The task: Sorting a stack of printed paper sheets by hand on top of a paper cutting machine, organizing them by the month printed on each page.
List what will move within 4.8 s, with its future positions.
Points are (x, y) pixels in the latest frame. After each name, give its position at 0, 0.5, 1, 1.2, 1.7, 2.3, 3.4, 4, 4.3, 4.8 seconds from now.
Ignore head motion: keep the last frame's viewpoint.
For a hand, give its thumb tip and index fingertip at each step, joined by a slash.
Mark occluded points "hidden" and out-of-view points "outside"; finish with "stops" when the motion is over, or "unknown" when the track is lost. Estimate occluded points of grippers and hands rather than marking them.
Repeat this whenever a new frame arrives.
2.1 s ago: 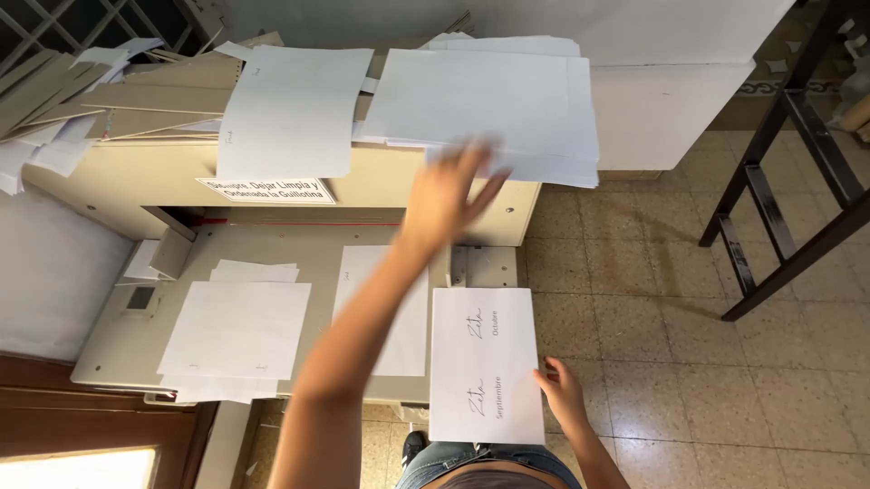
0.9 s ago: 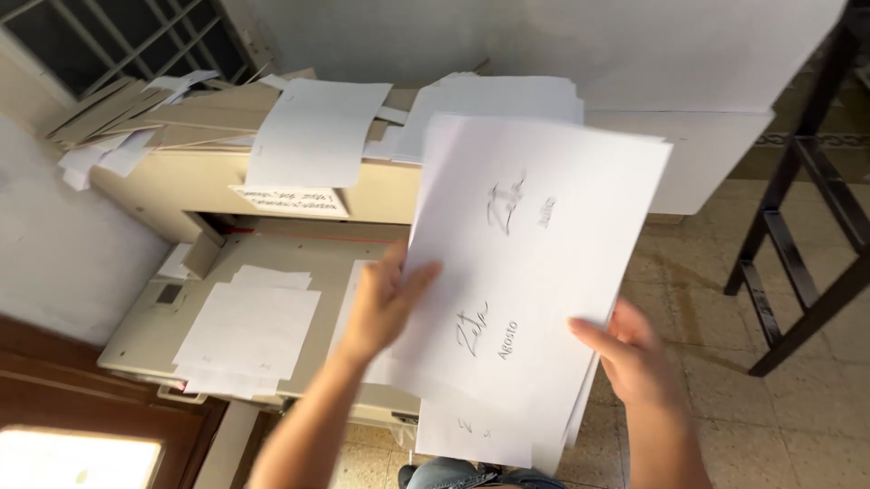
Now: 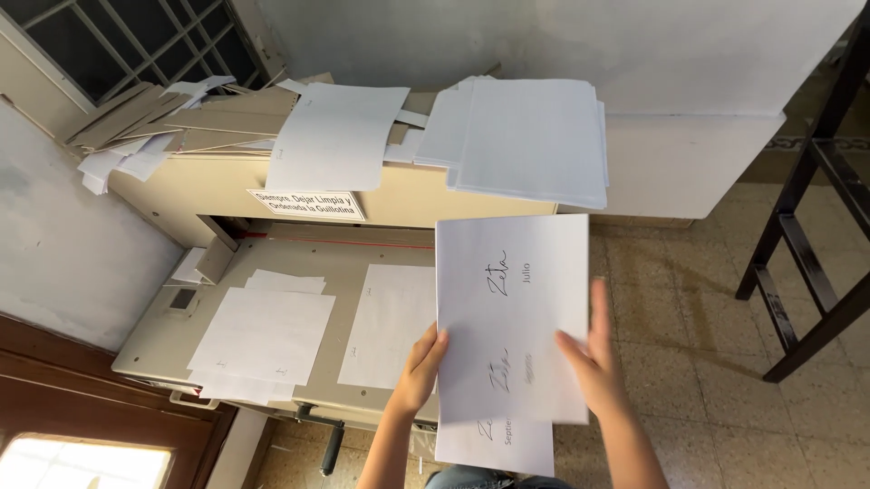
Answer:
stack of white sheets printed Julio / Agosto: (513, 319) (486, 346) (463, 363) (465, 358) (467, 359) (468, 357) (445, 370) (446, 374) (441, 372) (453, 352)
left hand: (446, 330)/(469, 317) (426, 344)/(429, 306) (411, 363)/(373, 309) (411, 362)/(377, 311) (371, 370)/(370, 405) (454, 415)/(410, 336) (378, 350)/(391, 351) (401, 359)/(410, 334) (387, 352)/(386, 308) (368, 345)/(380, 315)
right hand: (561, 333)/(599, 283) (537, 368)/(541, 332) (503, 393)/(517, 357) (505, 390)/(518, 355) (515, 394)/(531, 359) (503, 397)/(500, 380) (489, 380)/(509, 339) (474, 382)/(484, 343) (491, 374)/(509, 333) (505, 375)/(522, 343)

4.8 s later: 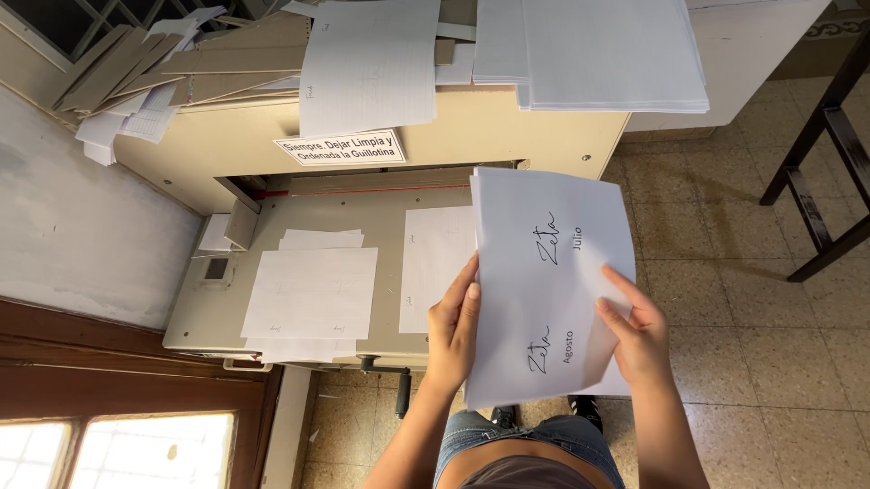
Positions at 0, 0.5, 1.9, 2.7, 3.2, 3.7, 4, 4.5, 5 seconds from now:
stack of white sheets printed Julio / Agosto: (549, 285) (541, 283) (547, 299) (545, 292) (551, 297) (563, 306) (573, 311) (580, 301) (580, 269)
left hand: (471, 287)/(475, 255) (511, 315)/(502, 299) (531, 323)/(533, 273) (472, 282)/(476, 255) (487, 282)/(497, 284) (461, 263)/(475, 247) (480, 265)/(499, 258) (503, 299)/(513, 287) (554, 316)/(541, 274)
right hand: (600, 302)/(612, 267) (586, 298)/(585, 278) (565, 302)/(540, 293) (573, 299)/(572, 314) (604, 317)/(602, 328) (619, 319)/(617, 326) (627, 305)/(624, 310) (649, 301)/(638, 316) (571, 306)/(575, 313)

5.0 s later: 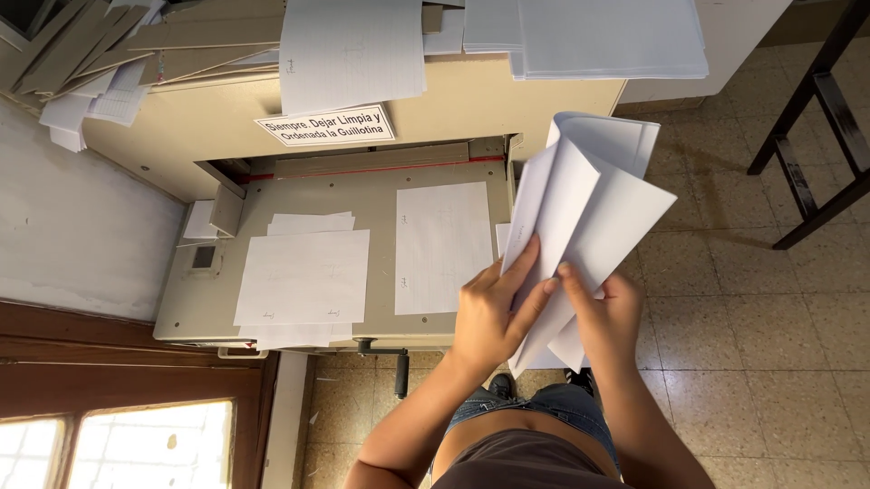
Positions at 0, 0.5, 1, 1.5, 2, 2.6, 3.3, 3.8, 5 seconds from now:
stack of white sheets printed Julio / Agosto: (574, 238) (573, 237) (560, 247) (540, 254) (538, 253) (530, 253) (561, 244) (538, 245) (532, 249)
left hand: (548, 286)/(534, 244) (548, 306)/(536, 259) (535, 314)/(527, 269) (500, 270)/(498, 305) (517, 278)/(517, 249) (523, 273)/(507, 282) (554, 313)/(524, 262) (481, 278)/(492, 301) (471, 268)/(478, 306)
right hand: (564, 276)/(568, 282) (556, 285)/(573, 285) (579, 276)/(579, 291) (540, 280)/(556, 277) (530, 280)/(558, 261) (523, 288)/(555, 252) (541, 279)/(546, 296) (564, 277)/(562, 284) (566, 279)/(562, 293)

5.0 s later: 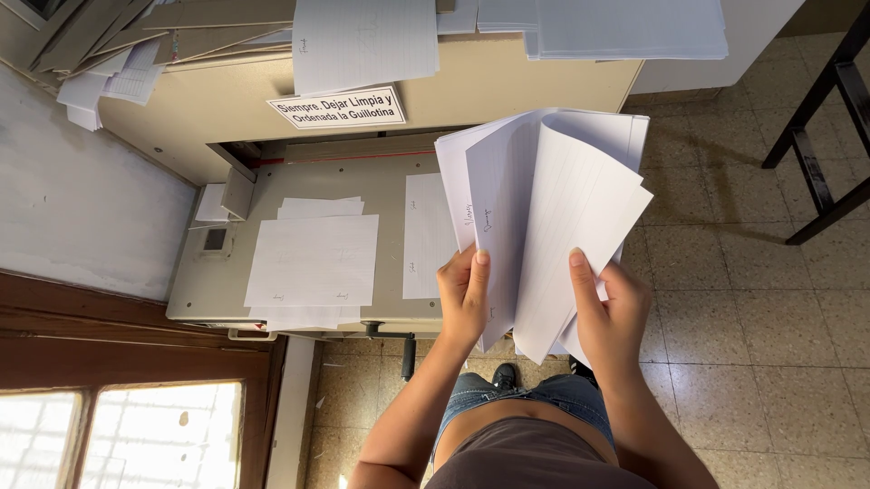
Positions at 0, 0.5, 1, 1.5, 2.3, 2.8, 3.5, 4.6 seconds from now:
stack of white sheets printed Julio / Agosto: (544, 231) (545, 241) (555, 269) (571, 272) (583, 251) (560, 255) stops
left hand: (482, 250)/(488, 287) (497, 247)/(491, 275) (512, 252)/(504, 274) (547, 262)/(519, 246) (561, 284)/(547, 237) (478, 263)/(505, 267) (515, 253)/(508, 270) (515, 253)/(507, 272)
right hand: (578, 261)/(573, 275) (581, 267)/(577, 291) (580, 290)/(576, 319) (584, 286)/(580, 308) (592, 275)/(584, 284) (592, 279)/(587, 302) (591, 278)/(586, 305) (581, 295)/(589, 330)

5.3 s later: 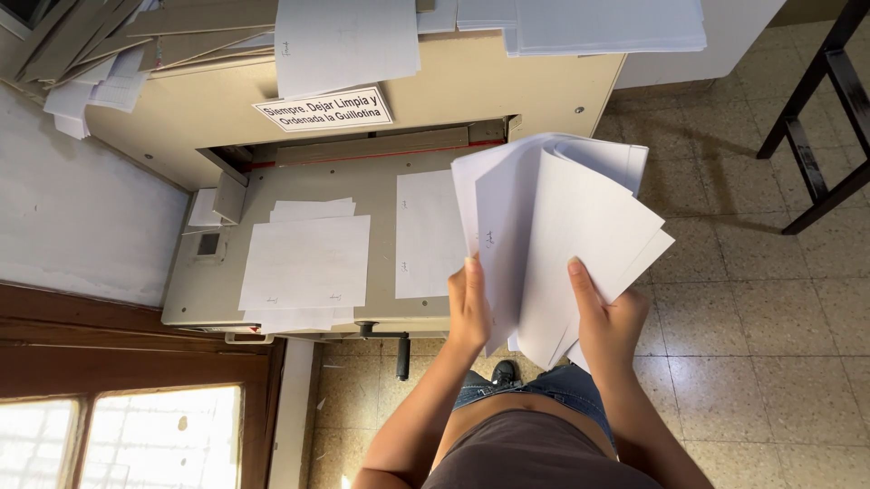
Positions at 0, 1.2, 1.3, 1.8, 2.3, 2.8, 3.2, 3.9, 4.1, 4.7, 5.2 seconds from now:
stack of white sheets printed Julio / Agosto: (549, 244) (547, 247) (549, 249) (576, 241) (584, 242) (618, 260) (664, 276) (702, 282) (696, 280) (691, 267) (626, 252)
left hand: (466, 271)/(501, 268) (489, 239)/(487, 257) (478, 242)/(496, 238) (548, 275)/(554, 233) (505, 260)/(490, 221) (511, 243)/(502, 207) (567, 258)/(557, 217) (620, 278)/(597, 250) (647, 289)/(618, 267) (697, 275)/(612, 228) (546, 256)/(538, 257)
right hand: (574, 267)/(573, 294) (570, 275)/(573, 293) (567, 277)/(570, 293) (553, 258)/(561, 271) (591, 264)/(591, 281) (648, 280)/(646, 298) (687, 292)/(686, 309) (735, 300)/(734, 314) (733, 301)/(734, 318) (691, 290)/(695, 310) (659, 268)/(653, 268)

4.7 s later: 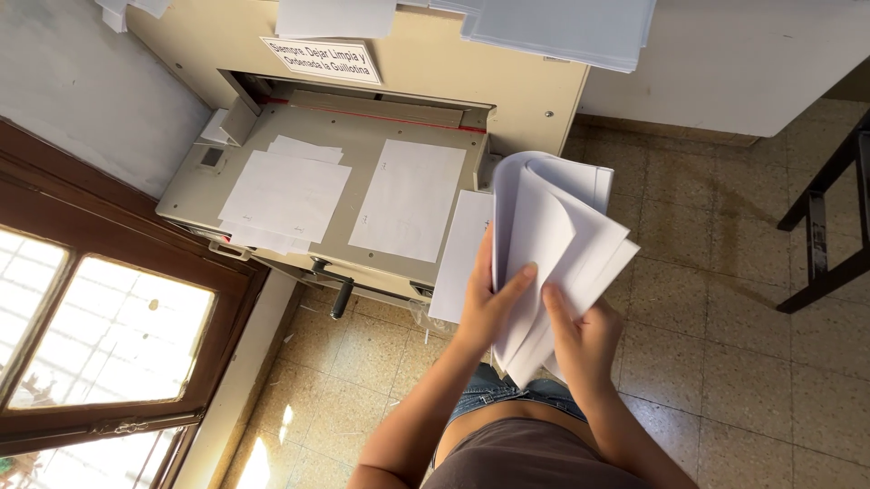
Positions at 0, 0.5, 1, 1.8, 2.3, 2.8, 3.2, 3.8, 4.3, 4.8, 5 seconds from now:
stack of white sheets printed Julio / Agosto: (552, 261) (517, 241) (480, 237) (455, 235) (468, 239) (475, 251) (499, 259) (541, 264) (557, 255) (571, 273) (568, 273)
left hand: (542, 263)/(501, 211) (433, 218)/(452, 229) (390, 191)/(441, 201) (369, 202)/(387, 180) (402, 209)/(418, 192) (452, 222)/(449, 224) (437, 212)/(464, 242) (493, 253)/(483, 228) (555, 287)/(522, 233) (500, 271)/(518, 263) (499, 265)/(511, 258)
right hand: (547, 282)/(553, 303) (542, 263)/(541, 263) (515, 256)/(516, 253) (486, 257)/(490, 252) (490, 259)/(495, 255) (503, 268)/(511, 263) (523, 277)/(531, 271) (574, 271)/(580, 264) (566, 274)/(564, 288) (598, 284)/(601, 286) (595, 283)/(597, 289)

